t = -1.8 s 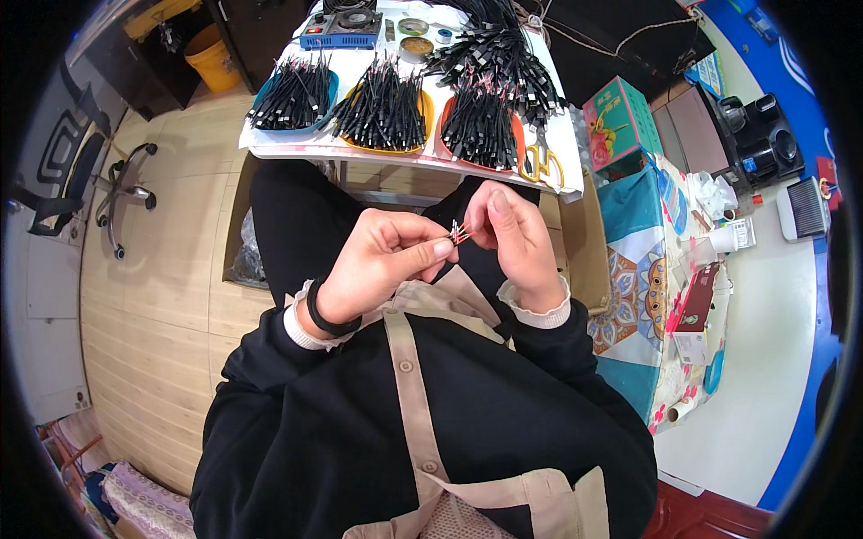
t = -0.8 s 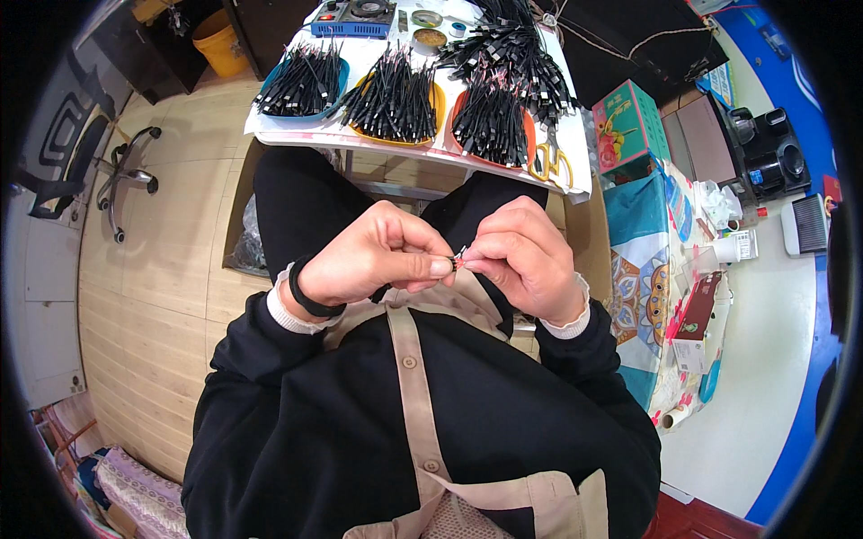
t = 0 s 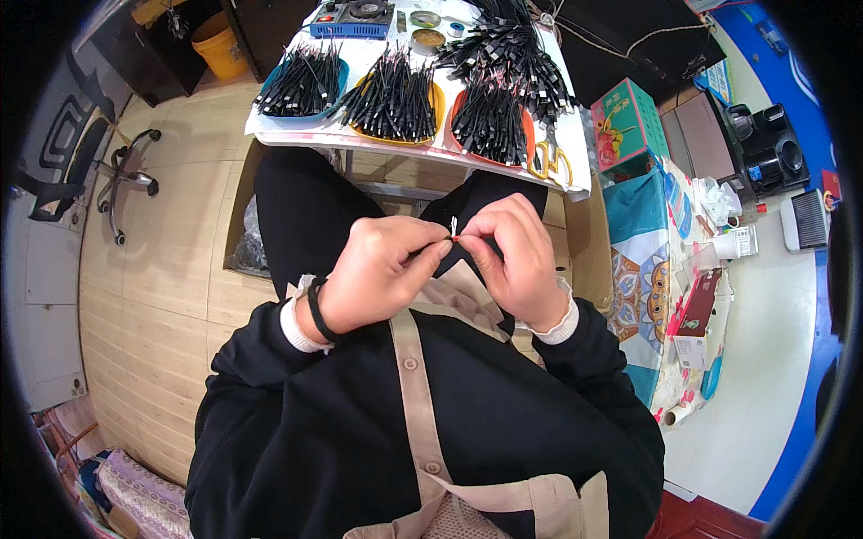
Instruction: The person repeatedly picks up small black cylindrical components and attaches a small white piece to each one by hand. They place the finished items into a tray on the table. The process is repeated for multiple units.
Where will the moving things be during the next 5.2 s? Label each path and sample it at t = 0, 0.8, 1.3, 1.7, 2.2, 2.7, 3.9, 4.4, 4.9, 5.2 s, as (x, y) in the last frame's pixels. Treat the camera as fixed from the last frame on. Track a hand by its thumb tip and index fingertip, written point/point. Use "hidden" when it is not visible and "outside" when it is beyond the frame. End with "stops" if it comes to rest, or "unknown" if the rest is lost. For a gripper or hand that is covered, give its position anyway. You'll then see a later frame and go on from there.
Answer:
black multi-lead cable bundle: (453, 236) (452, 259) (431, 248) (434, 257) (435, 256) (437, 267) (448, 273) (442, 268) (449, 270) (445, 248)
left hand: (442, 248)/(440, 240) (438, 269)/(444, 272) (422, 249)/(431, 247) (417, 255)/(435, 252) (425, 257)/(438, 253) (423, 264)/(442, 263) (428, 273)/(439, 262) (429, 270)/(442, 265) (434, 270)/(438, 260) (431, 245)/(447, 243)
right hand: (463, 241)/(476, 231) (464, 267)/(468, 245) (491, 225)/(499, 221) (449, 270)/(451, 242) (456, 260)/(458, 240) (447, 277)/(457, 256) (455, 263)/(448, 270) (466, 278)/(467, 258) (462, 260)/(458, 269) (455, 255)/(463, 232)

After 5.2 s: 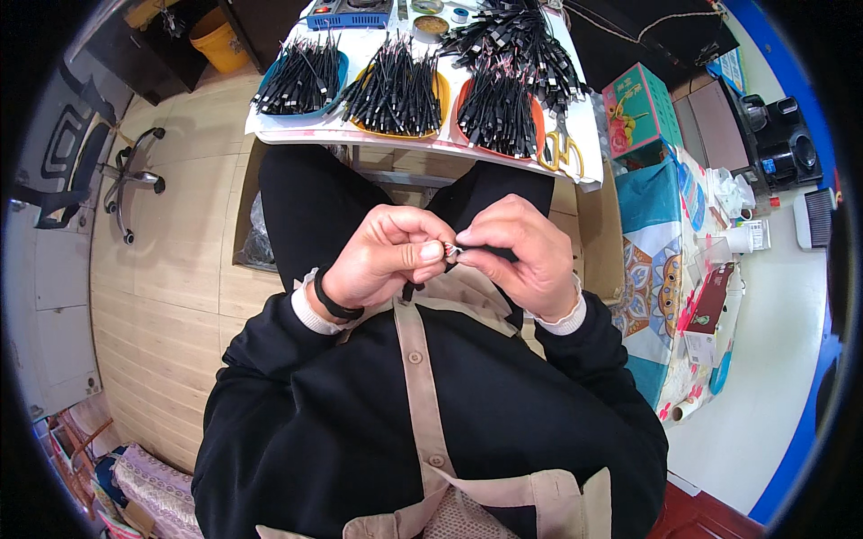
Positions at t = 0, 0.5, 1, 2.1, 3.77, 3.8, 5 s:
black multi-lead cable bundle: (450, 252) (450, 216) (437, 149) (331, 102) (303, 155) (303, 156) (760, 257)
left hand: (436, 248)/(453, 246) (436, 218)/(451, 214) (424, 151)/(436, 146) (429, 32)/(430, 35) (345, 5)/(345, 5) (345, 5)/(345, 5) (419, 112)/(428, 94)
right hand: (461, 258)/(468, 236) (469, 216)/(464, 205) (460, 146)/(456, 138) (464, 167)/(456, 173) (453, 168)/(445, 169) (453, 168)/(445, 169) (741, 249)/(726, 232)

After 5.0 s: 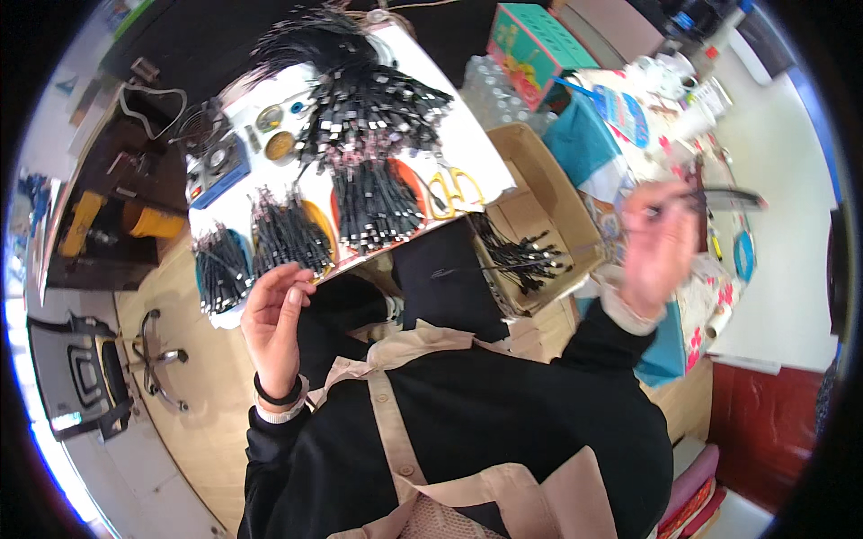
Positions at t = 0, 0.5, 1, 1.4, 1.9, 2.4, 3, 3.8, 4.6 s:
black multi-lead cable bundle: hidden hidden (205, 248) (219, 298) (260, 290) (281, 273) (298, 271) (304, 285) (337, 262)
left hand: (296, 286)/(295, 261) (214, 259)/(210, 268) (201, 248)/(200, 256) (203, 276)/(206, 268) (246, 272)/(257, 271) (258, 263)/(267, 252) (291, 275)/(302, 270) (298, 296)/(304, 289) (325, 265)/(335, 253)
right hand: (678, 205)/(651, 193) (509, 183)/(507, 192) (534, 164)/(527, 155) (313, 242)/(330, 235) (322, 251)/(340, 248) (309, 295)/(314, 289) (305, 266)/(307, 255) (305, 272)/(304, 269) (391, 177)/(403, 176)

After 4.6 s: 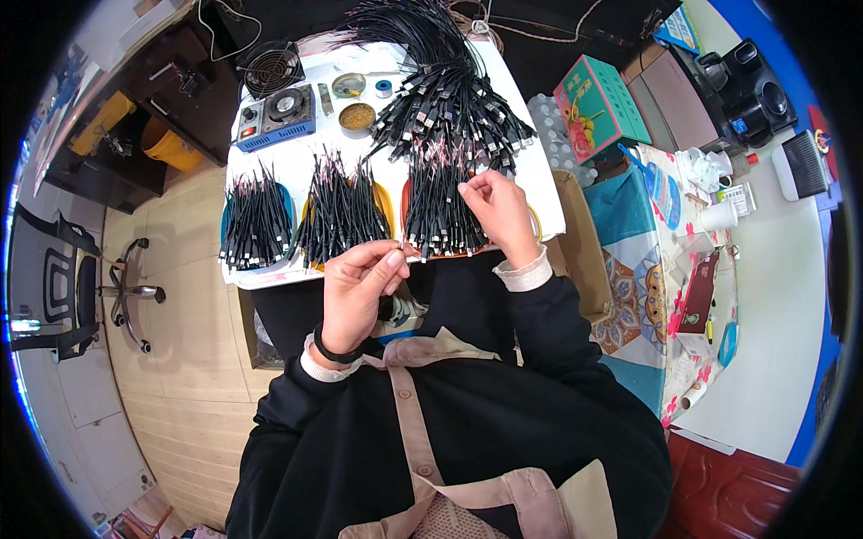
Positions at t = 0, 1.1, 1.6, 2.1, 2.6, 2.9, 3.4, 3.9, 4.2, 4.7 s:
black multi-lead cable bundle: (407, 256) (389, 251) (385, 236) (391, 261) (402, 268) (409, 266) (399, 259) (417, 276) (389, 321) (375, 281)
left hand: (395, 255)/(407, 247) (374, 249)/(387, 242) (373, 241)/(390, 225) (384, 263)/(398, 255) (391, 274)/(410, 273) (407, 274)/(416, 271) (395, 240)/(409, 247) (425, 203)/(439, 218) (387, 302)/(401, 313) (352, 252)/(375, 254)
right hand: (463, 188)/(472, 191) (446, 135)/(452, 141) (388, 256)/(399, 256) (400, 262)/(397, 251) (410, 256)/(405, 255) (411, 254)/(392, 252) (486, 160)/(496, 167) (499, 193)/(470, 204) (458, 164)/(435, 178) (384, 317)/(380, 311)

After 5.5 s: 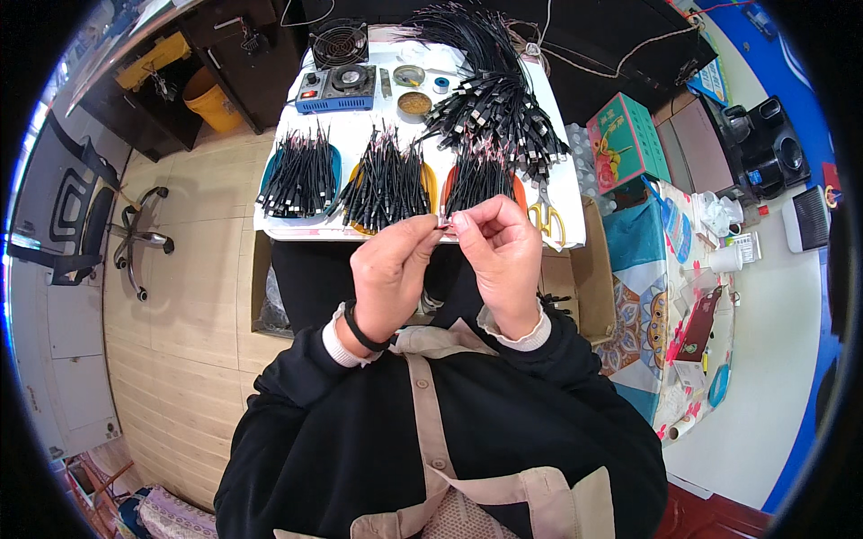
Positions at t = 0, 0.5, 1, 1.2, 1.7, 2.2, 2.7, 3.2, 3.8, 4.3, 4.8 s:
black multi-lead cable bundle: (444, 226) (450, 242) (452, 249) (455, 245) (444, 266) (455, 280) (455, 273) (455, 275) (455, 276) (447, 294) (437, 293)
left hand: (433, 232)/(435, 221) (438, 248)/(452, 252) (444, 255)/(457, 258) (444, 255)/(455, 259) (434, 271)/(442, 282) (447, 282)/(454, 295) (439, 290)/(446, 269) (438, 290)/(446, 268) (447, 287)/(442, 279) (438, 292)/(446, 298) (424, 293)/(434, 290)
right hand: (457, 218)/(462, 222) (464, 231)/(456, 227) (457, 229)/(449, 236) (475, 216)/(469, 244) (501, 227)/(498, 228) (467, 285)/(469, 271) (465, 275)/(459, 279) (464, 272)/(464, 282) (462, 282)/(469, 274) (459, 295)/(464, 285) (472, 288)/(466, 257)

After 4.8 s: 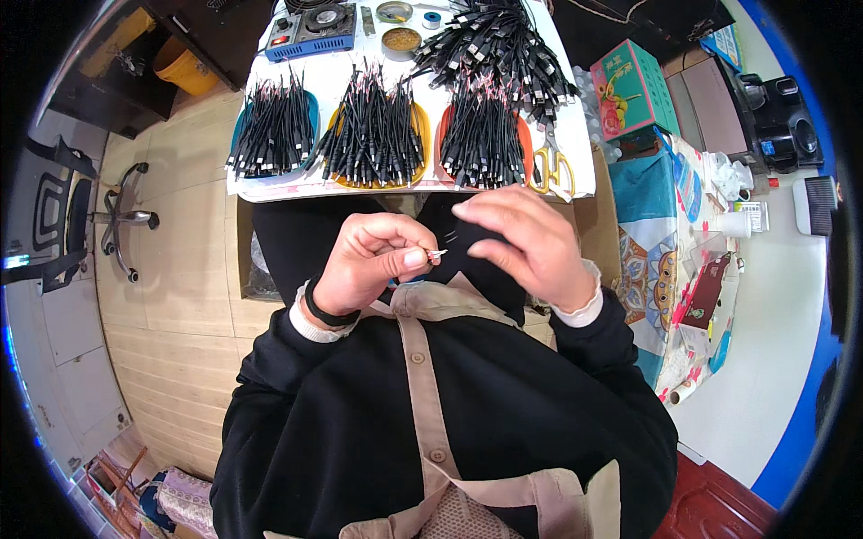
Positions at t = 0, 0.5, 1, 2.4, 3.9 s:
black multi-lead cable bundle: (434, 256) (442, 269) (444, 271) (444, 263) (288, 180)
left hand: (419, 257)/(431, 253) (428, 271)/(437, 265) (431, 273)/(440, 266) (428, 269)/(435, 258) (395, 34)/(391, 34)
right hand: (475, 249)/(468, 213) (455, 271)/(462, 260) (452, 271)/(450, 261) (454, 266)/(456, 253) (446, 219)/(453, 219)

